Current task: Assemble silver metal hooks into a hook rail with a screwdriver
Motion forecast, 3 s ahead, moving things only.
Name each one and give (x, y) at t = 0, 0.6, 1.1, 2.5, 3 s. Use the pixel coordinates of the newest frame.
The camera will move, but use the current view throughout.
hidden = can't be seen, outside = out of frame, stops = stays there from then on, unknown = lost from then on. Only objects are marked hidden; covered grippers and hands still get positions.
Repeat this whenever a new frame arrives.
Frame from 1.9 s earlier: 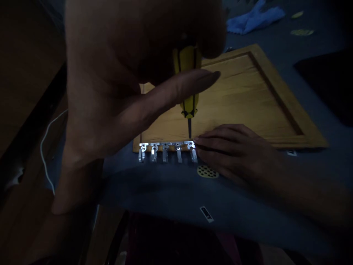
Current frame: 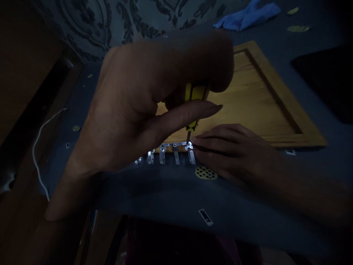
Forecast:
yellow and black screwdriver: (195, 106) (195, 106) (195, 105) hidden (177, 106)

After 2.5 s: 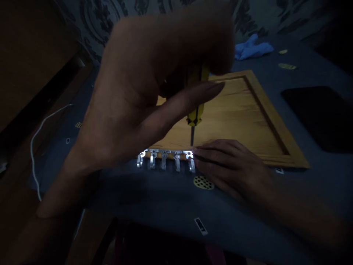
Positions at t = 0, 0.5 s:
yellow and black screwdriver: (196, 99) (193, 120)

